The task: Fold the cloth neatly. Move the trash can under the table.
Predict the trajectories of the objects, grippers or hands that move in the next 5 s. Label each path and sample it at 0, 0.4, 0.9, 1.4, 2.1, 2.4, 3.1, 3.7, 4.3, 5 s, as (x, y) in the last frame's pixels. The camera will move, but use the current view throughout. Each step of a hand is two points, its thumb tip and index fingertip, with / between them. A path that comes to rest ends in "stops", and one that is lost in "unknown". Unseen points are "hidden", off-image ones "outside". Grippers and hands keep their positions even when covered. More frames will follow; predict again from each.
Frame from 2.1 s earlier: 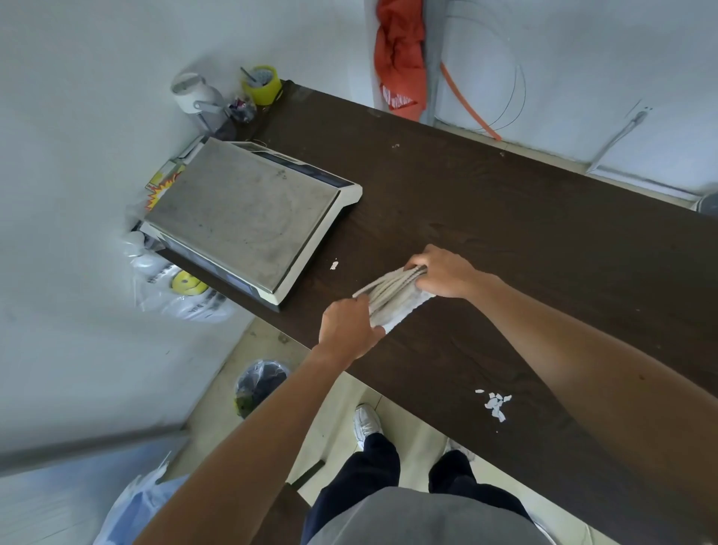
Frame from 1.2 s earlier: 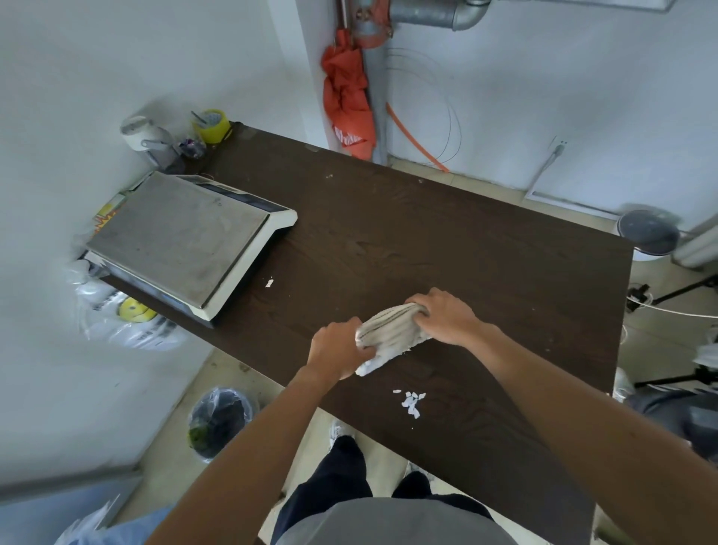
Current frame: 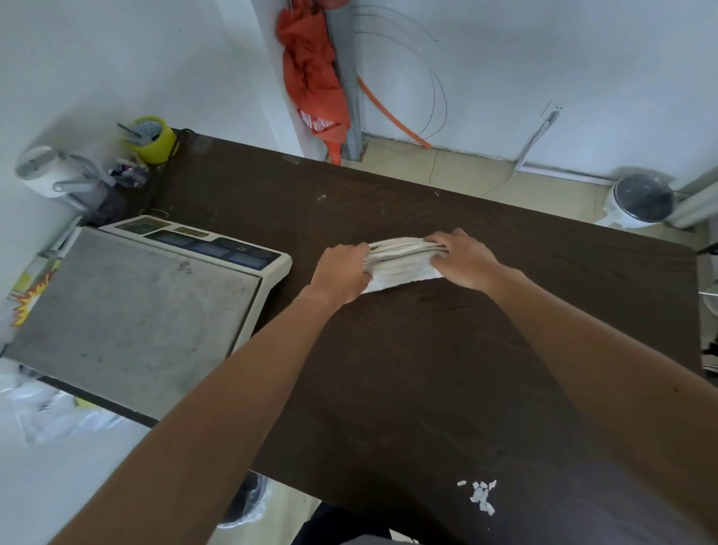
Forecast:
white cloth: (401, 263) (425, 302) (463, 371) (475, 376) (604, 319) (614, 348) (493, 405) (443, 376) (430, 378) (455, 362)
left hand: (369, 271)/(365, 256) (401, 322)/(396, 309) (457, 407)/(453, 382) (468, 397)/(467, 379) (582, 323)/(600, 302) (596, 340)/(621, 327) (482, 416)/(509, 399) (424, 421)/(432, 387) (418, 448)/(406, 392) outside
right hand: (436, 257)/(424, 241) (477, 306)/(462, 287) (538, 398)/(522, 372) (561, 409)/(543, 383) (689, 363)/(694, 339) (690, 403)/(696, 379) (559, 488)/(573, 462) (520, 442)/(520, 407) (464, 462)/(473, 391) outside/(201, 530)

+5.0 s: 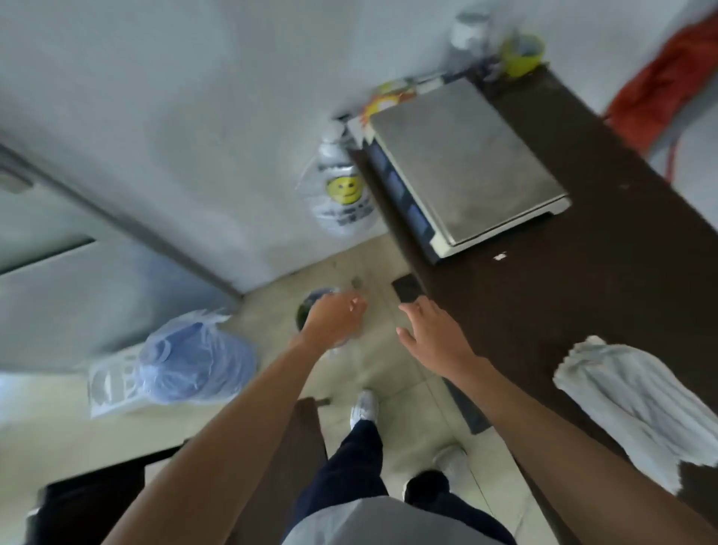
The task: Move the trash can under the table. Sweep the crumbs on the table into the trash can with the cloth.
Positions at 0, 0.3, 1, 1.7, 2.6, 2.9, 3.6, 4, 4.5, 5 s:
white cloth: (639, 405) (639, 405) (639, 405) (639, 405) (639, 405) (639, 405) (639, 405) (624, 380) (609, 375) (595, 378)
trash can with clear plastic liner: (319, 311) (319, 311) (322, 320) (327, 318) (400, 378) (430, 419) (469, 463) (483, 475) (490, 475) (495, 484)
left hand: (353, 300)/(353, 305) (308, 295)/(314, 302) (298, 338)/(296, 335) (302, 338)/(294, 331) (351, 380)/(345, 373) (380, 420)/(362, 401) (424, 456)/(422, 453) (438, 449)/(437, 445) (448, 436)/(451, 436) (455, 435)/(457, 436)
right hand: (395, 328)/(399, 305) (360, 317)/(361, 302) (349, 330)/(353, 335) (357, 331)/(358, 333) (432, 418)/(435, 425) (466, 463)/(470, 464) (551, 517)/(565, 514) (623, 448)/(655, 402) (594, 423)/(668, 369) (601, 422)/(666, 368)

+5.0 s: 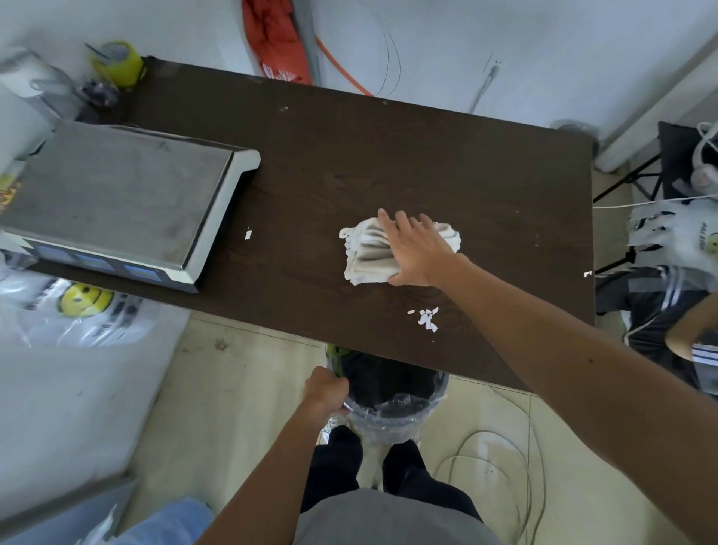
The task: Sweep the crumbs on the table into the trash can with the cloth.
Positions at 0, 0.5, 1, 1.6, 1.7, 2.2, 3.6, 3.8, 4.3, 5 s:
white cloth: (388, 249) (385, 254) (408, 246) (426, 305) (420, 319) (397, 360) (418, 337) (411, 337) stops
trash can with clear plastic liner: (388, 387) (388, 387) (388, 386) (402, 396) (401, 395) (397, 405) (401, 399) stops
pile of white crumbs: (427, 318) (427, 318) (427, 318) (423, 332) (418, 344) (396, 379) stops
left hand: (339, 388)/(341, 387) (338, 392)/(343, 390) (341, 398)/(344, 395) (356, 411)/(353, 404) (355, 411)/(353, 405) (354, 414)/(354, 412) (357, 412)/(355, 408) stops
right hand: (392, 281)/(386, 213) (396, 291)/(395, 240) (419, 269)/(423, 237) (428, 329)/(434, 295) (425, 340)/(429, 305) (404, 378)/(407, 345) (413, 350)/(426, 309) (418, 347)/(409, 305) (407, 365)/(403, 311) (404, 366)/(420, 305)

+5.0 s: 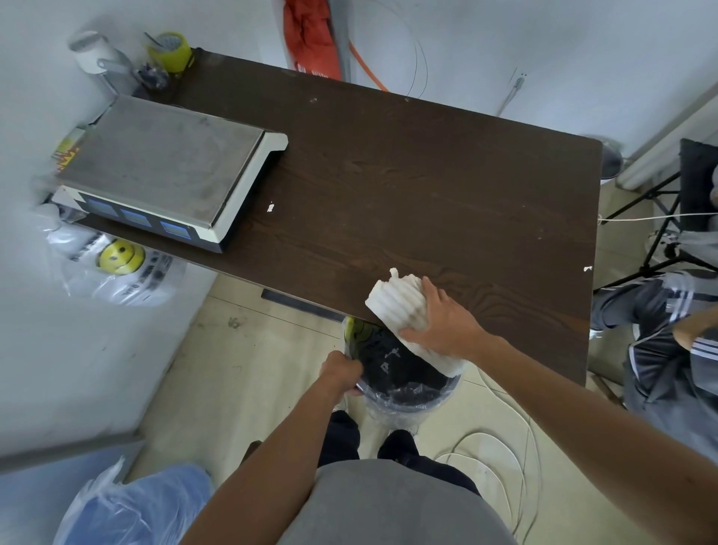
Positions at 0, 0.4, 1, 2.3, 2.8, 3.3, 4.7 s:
white cloth: (408, 316) (416, 332) (443, 306) (459, 293) (433, 296) (419, 319) (529, 327)
trash can with clear plastic liner: (401, 371) (398, 371) (407, 366) (411, 365) (410, 367) (412, 371) (475, 401)
left hand: (358, 372)/(358, 371) (356, 372)/(358, 370) (362, 369)/(361, 367) (365, 364)/(368, 362) (365, 365)/(366, 363) (371, 366)/(372, 364) (425, 387)/(430, 386)
right hand: (401, 332)/(421, 280) (399, 328)/(416, 319) (431, 297)/(431, 294) (456, 306)/(466, 273) (433, 302)/(444, 276) (420, 334)/(429, 301) (524, 348)/(541, 308)

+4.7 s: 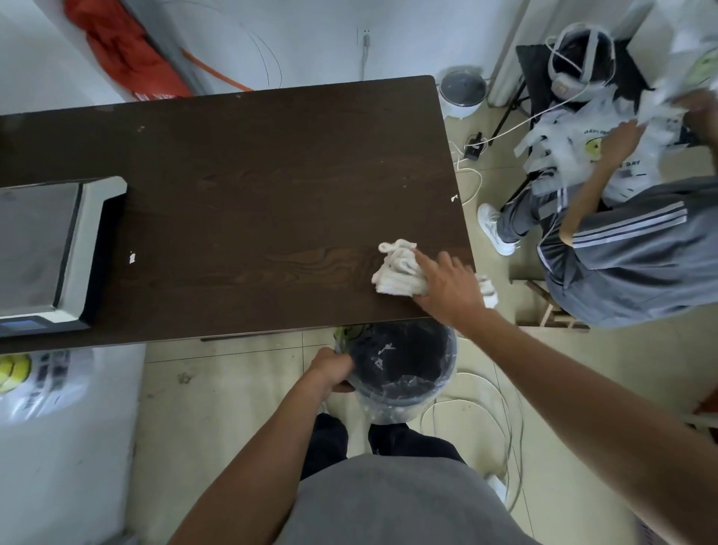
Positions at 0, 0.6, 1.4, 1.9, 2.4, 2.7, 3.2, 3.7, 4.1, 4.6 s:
white cloth: (413, 274) (413, 242) (322, 320) (336, 219) (237, 323) (220, 239) (182, 279) (193, 264) (191, 293) (215, 327)
trash can with clear plastic liner: (397, 361) (393, 364) (344, 369) (306, 366) (263, 362) (238, 364) (194, 365) (186, 361) (189, 360) (192, 370)
left hand: (349, 368)/(354, 364) (346, 375)/(349, 373) (308, 397)/(309, 393) (272, 402)/(274, 401) (236, 401)/(236, 400) (208, 401)/(208, 401) (168, 398)/(169, 396) (161, 388)/(163, 386) (165, 387)/(167, 387) (179, 407)/(179, 407)
right hand: (416, 295)/(417, 253) (406, 256)/(425, 208) (323, 341)/(312, 298) (329, 232)/(332, 202) (227, 331)/(205, 307) (200, 241)/(187, 211) (158, 278)/(131, 266) (159, 265)/(145, 246) (163, 305)/(147, 286) (174, 335)/(169, 311)

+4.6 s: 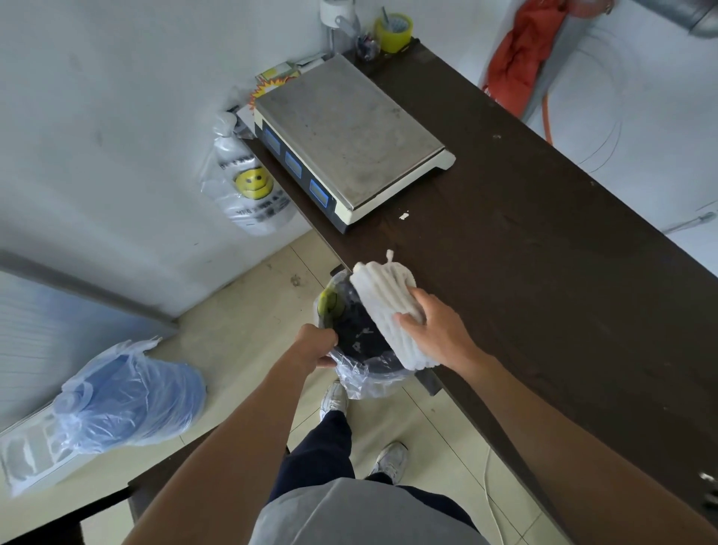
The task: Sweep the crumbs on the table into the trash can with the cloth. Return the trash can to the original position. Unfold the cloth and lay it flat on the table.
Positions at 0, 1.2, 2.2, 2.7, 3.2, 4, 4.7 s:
white cloth: (390, 310) (438, 279) (433, 290) stops
trash can with clear plastic liner: (361, 330) (339, 350) (262, 313) (282, 327) (286, 326) (289, 317) (289, 317)
left hand: (331, 344)/(329, 341) (287, 376)/(290, 372) (224, 341)/(227, 337) (251, 345)/(251, 346) (266, 350)/(265, 353) (255, 316)/(254, 312) (333, 272)/(336, 272)
right hand: (399, 314)/(405, 289) (399, 278)/(412, 249) (301, 315)/(309, 313) (313, 327)/(316, 326) (315, 321)/(317, 317) (283, 308)/(286, 297) (371, 245)/(367, 236)

